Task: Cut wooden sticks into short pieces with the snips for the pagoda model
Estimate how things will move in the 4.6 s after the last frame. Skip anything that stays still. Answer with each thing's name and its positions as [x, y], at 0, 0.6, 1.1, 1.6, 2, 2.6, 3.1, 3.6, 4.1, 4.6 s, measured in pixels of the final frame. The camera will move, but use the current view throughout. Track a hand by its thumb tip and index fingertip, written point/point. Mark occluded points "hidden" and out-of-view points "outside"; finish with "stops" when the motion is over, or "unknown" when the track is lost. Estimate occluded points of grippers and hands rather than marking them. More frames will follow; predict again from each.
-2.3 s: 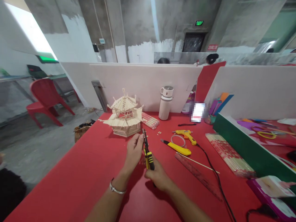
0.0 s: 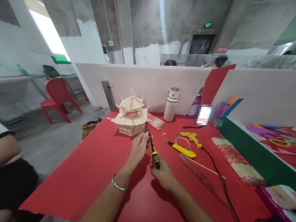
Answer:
left hand: [148, 132]/[148, 142] [145, 134]/[145, 143] [144, 135]/[145, 144] [146, 135]/[145, 144] [144, 134]/[145, 143] [146, 137]/[145, 136] [145, 136]/[144, 136] [145, 136]/[145, 137] stops
right hand: [154, 172]/[151, 161] [152, 176]/[148, 166] [152, 181]/[146, 166] [154, 179]/[147, 166] [155, 178]/[146, 162] [157, 170]/[150, 159] [157, 169]/[152, 158] [155, 175]/[150, 163] [154, 175]/[151, 164] [154, 179]/[149, 169]

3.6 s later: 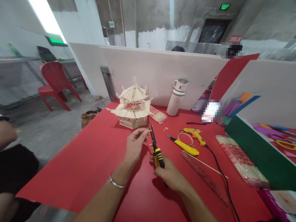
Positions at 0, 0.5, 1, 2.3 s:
short wooden stick: [148, 131] [150, 133] [148, 132] [138, 139]
left hand: [148, 131]/[148, 132] [150, 132]/[150, 134] [149, 133]/[149, 133] [135, 129]/[138, 129]
right hand: [156, 172]/[152, 159] [156, 172]/[152, 161] [155, 177]/[151, 166] [160, 168]/[157, 160]

